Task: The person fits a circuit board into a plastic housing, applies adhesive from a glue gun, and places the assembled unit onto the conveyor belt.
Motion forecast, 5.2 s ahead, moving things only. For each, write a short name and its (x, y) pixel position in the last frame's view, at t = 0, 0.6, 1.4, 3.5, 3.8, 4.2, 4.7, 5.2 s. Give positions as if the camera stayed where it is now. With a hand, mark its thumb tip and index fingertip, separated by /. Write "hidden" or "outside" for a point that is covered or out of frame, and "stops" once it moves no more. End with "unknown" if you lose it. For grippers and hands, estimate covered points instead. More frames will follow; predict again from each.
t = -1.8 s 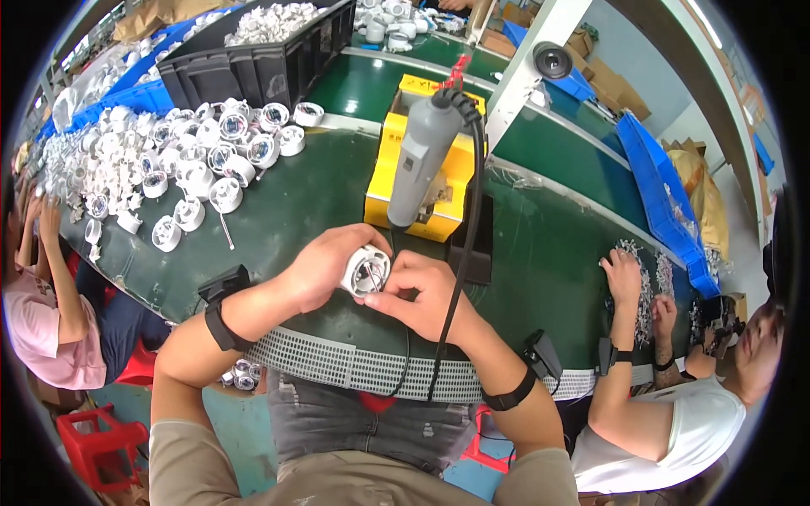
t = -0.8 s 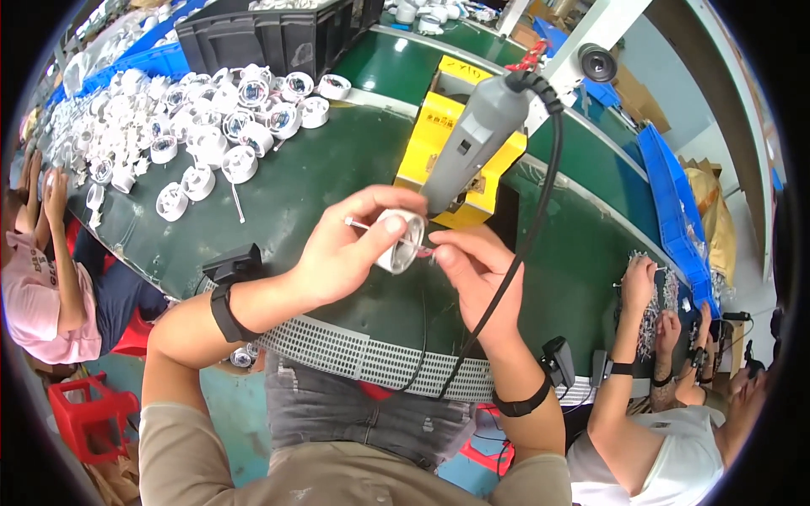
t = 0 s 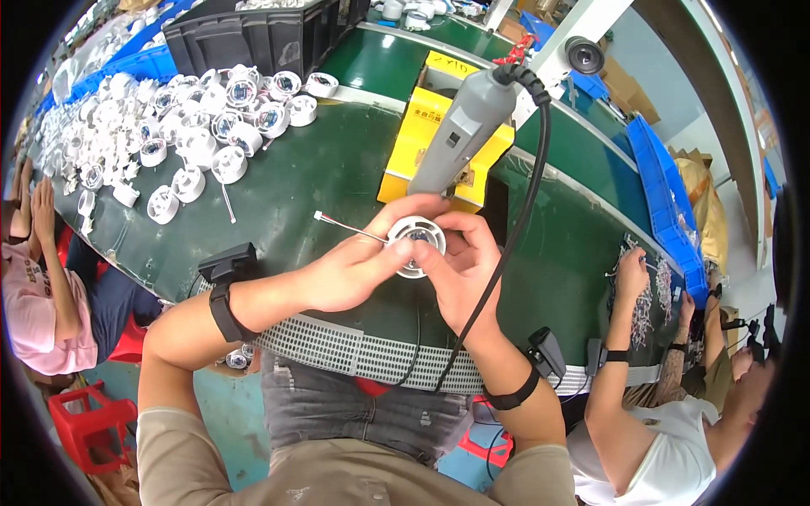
gray electric screwdriver: (462, 133) (460, 136) (555, 116) (507, 191) (489, 184) (456, 140) stops
white round housing with wired circuit board: (415, 245) (399, 253) (396, 248) (395, 248) (382, 228) hidden hidden hidden
white round housing with wired circuit board: hidden hidden hidden (555, 203) (555, 203) (565, 196) (467, 226) (370, 230)
left hand: (401, 229)/(432, 193) (406, 253)/(419, 235) (401, 244)/(414, 236) (401, 241)/(415, 237) (381, 227)/(392, 218) (350, 186)/(358, 150) (393, 242)/(432, 219) (393, 265)/(387, 206)
right hand: (419, 249)/(433, 224) (406, 204)/(449, 147) (496, 113)/(520, 95) (437, 206)/(458, 163) (452, 224)/(451, 157) (552, 193)/(585, 184) (464, 242)/(501, 197) (459, 245)/(456, 204)

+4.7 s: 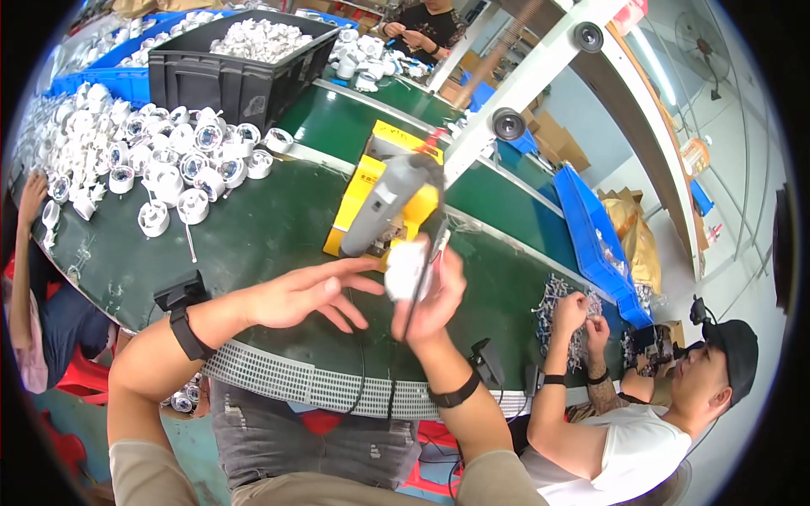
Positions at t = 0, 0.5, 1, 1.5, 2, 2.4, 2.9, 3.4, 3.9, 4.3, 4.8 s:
white round housing with wired circuit board: (408, 271) (332, 272) (330, 268) (345, 304) (319, 271) (341, 285) (339, 262) (349, 274) (346, 273) (345, 277) (341, 293)
left hand: (344, 285)/(375, 267) (343, 306)/(342, 254) (313, 281)/(316, 233) (332, 259)/(349, 268) (310, 222)/(335, 256) (332, 242)/(356, 275) (324, 237)/(350, 241) (342, 273)/(365, 250) (344, 270)/(372, 241) (362, 294)/(377, 251) (349, 299)/(369, 279)
right hand: (403, 286)/(434, 248) (399, 287)/(395, 254) (339, 264)/(328, 265) (371, 279)/(357, 267) (339, 289)/(346, 292) (349, 299)/(358, 299) (368, 277)/(387, 263) (365, 278)/(368, 258) (354, 287)/(366, 274) (358, 282)/(369, 265) (384, 247)/(431, 211)

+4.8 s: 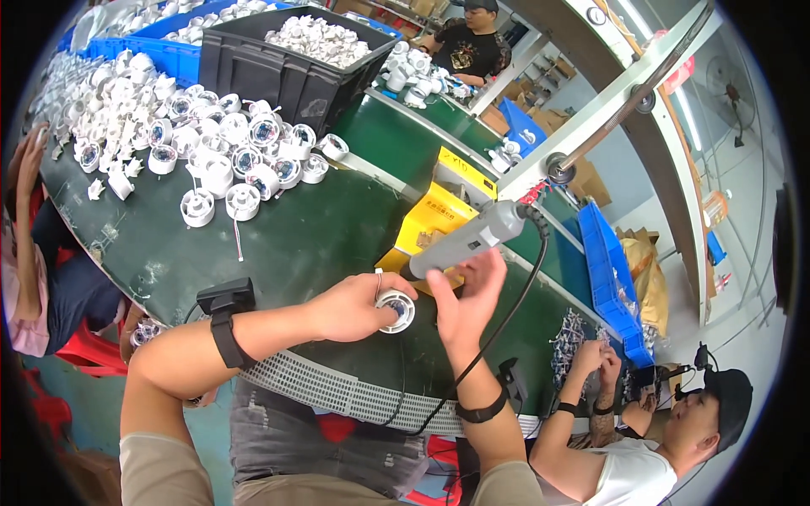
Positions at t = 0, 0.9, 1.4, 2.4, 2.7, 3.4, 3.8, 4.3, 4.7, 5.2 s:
gray electric screwdriver: (468, 239) (530, 228) (525, 234) (476, 257) (483, 257) (475, 231) stops
white round housing with wired circuit board: (394, 311) (376, 306) (373, 294) (372, 292) (352, 245) hidden hidden hidden hidden hidden
white round housing with wired circuit board: hidden hidden hidden (502, 266) (502, 266) (498, 260) (365, 317) (364, 300) (370, 286) (383, 278)
left hand: (394, 316)/(413, 298) (382, 306)/(392, 299) (379, 290)/(387, 285) (381, 283)/(387, 281) (346, 243)/(358, 218) (339, 268)/(337, 269) (357, 314)/(369, 287) (381, 297)/(388, 279) (381, 248)/(399, 269) (379, 257)/(398, 257)
right hand: (434, 271)/(481, 242) (503, 216)/(521, 202) (494, 223)/(509, 209) (428, 256)/(446, 231) (452, 262)/(458, 230) (493, 260)/(511, 271) (360, 344)/(401, 319) (407, 297)/(399, 293) (395, 313)/(399, 315) (415, 302)/(435, 294)

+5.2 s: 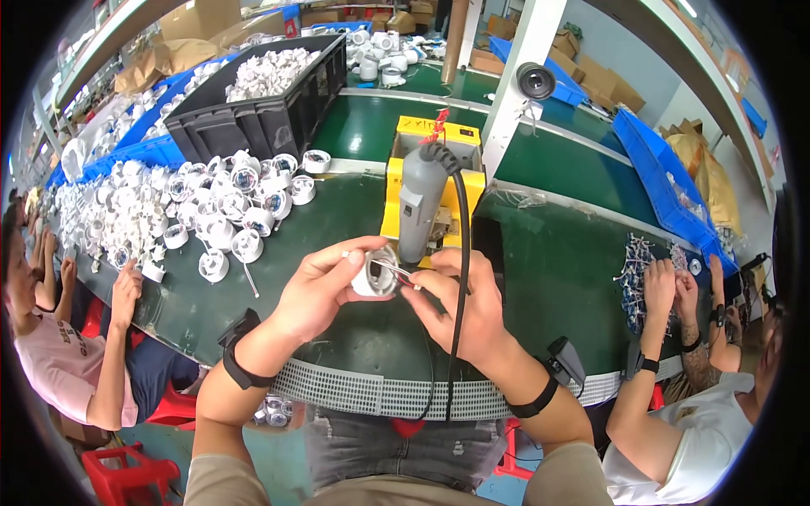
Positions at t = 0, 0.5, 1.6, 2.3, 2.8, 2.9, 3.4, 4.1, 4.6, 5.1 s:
gray electric screwdriver: (420, 200) (420, 200) (497, 186) (506, 168) (476, 220) (461, 227) (447, 237) (452, 224) (409, 218) (410, 203)
white round housing with wired circuit board: (375, 273) (387, 289) (407, 295) (408, 297) (405, 294) (404, 295) (404, 294) hidden hidden hidden
white round housing with wired circuit board: hidden hidden hidden hidden hidden hidden hidden hidden (589, 236) (558, 234)
left hand: (359, 255)/(387, 247) (372, 279)/(403, 254) (406, 297)/(414, 285) (403, 292)/(414, 286) (402, 289)/(412, 285) (401, 289)/(411, 284) (399, 287)/(410, 284) (309, 236)/(304, 192) (391, 303)/(389, 285) (398, 314)/(373, 314)
right hand: (414, 288)/(424, 275) (403, 299)/(400, 280) (457, 197)/(480, 158) (495, 160)/(486, 145) (475, 218)/(453, 194) (460, 226)/(442, 200) (439, 242)/(427, 214) (403, 260)/(427, 222) (387, 267)/(417, 217) (546, 238)/(565, 223)

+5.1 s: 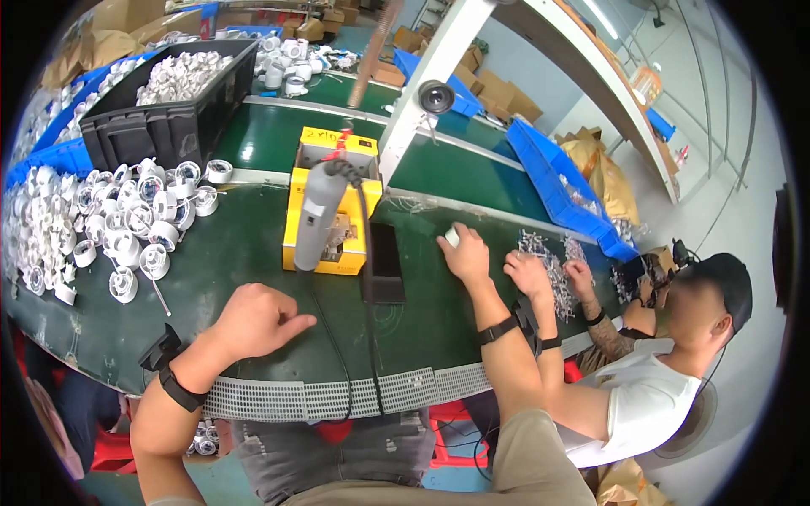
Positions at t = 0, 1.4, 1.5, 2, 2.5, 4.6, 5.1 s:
white round housing with wired circuit board: (453, 237) (308, 306) (302, 303) (310, 312) (315, 309) (303, 290) (326, 304)
left hand: (309, 320)/(285, 323) (294, 274)/(329, 282) (292, 270)/(328, 284) (302, 279)/(331, 289) (306, 280)/(334, 279) (293, 270)/(316, 253) (316, 303)/(334, 268)
right hand: (441, 241)/(459, 226) (352, 287)/(340, 299) (346, 298)/(346, 317) (325, 321)/(331, 326) (331, 302)/(338, 298) (344, 308)/(349, 295) (338, 309)/(343, 295)

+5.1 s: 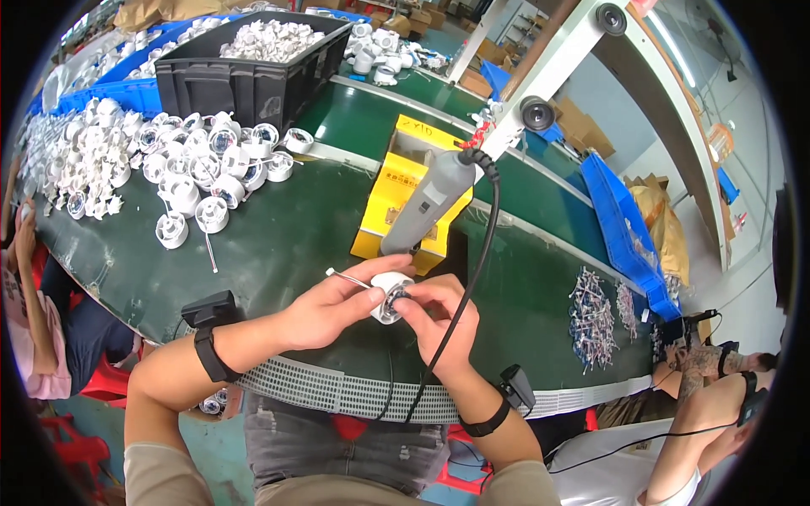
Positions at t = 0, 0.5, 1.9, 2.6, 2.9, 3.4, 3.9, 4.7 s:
gray electric screwdriver: (428, 202) (428, 202) (513, 185) (491, 234) (473, 233) (461, 229) (433, 237) (360, 202)
white round housing with wired circuit board: (391, 297) (386, 296) (365, 291) (364, 287) (362, 289) (362, 286) (340, 298) hidden
left hand: (380, 294)/(405, 261) (391, 308)/(402, 268) (370, 287)/(378, 279) (368, 281)/(377, 276) (366, 281)/(376, 277) (370, 280)/(375, 276) (356, 280)/(367, 272) (253, 207)/(250, 186)
right hand: (399, 305)/(407, 291) (389, 301)/(400, 276) (473, 180)/(491, 161) (454, 234)/(466, 201) (432, 237)/(446, 202) (417, 238)/(432, 202) (359, 263)/(385, 231) (336, 239)/(360, 201)

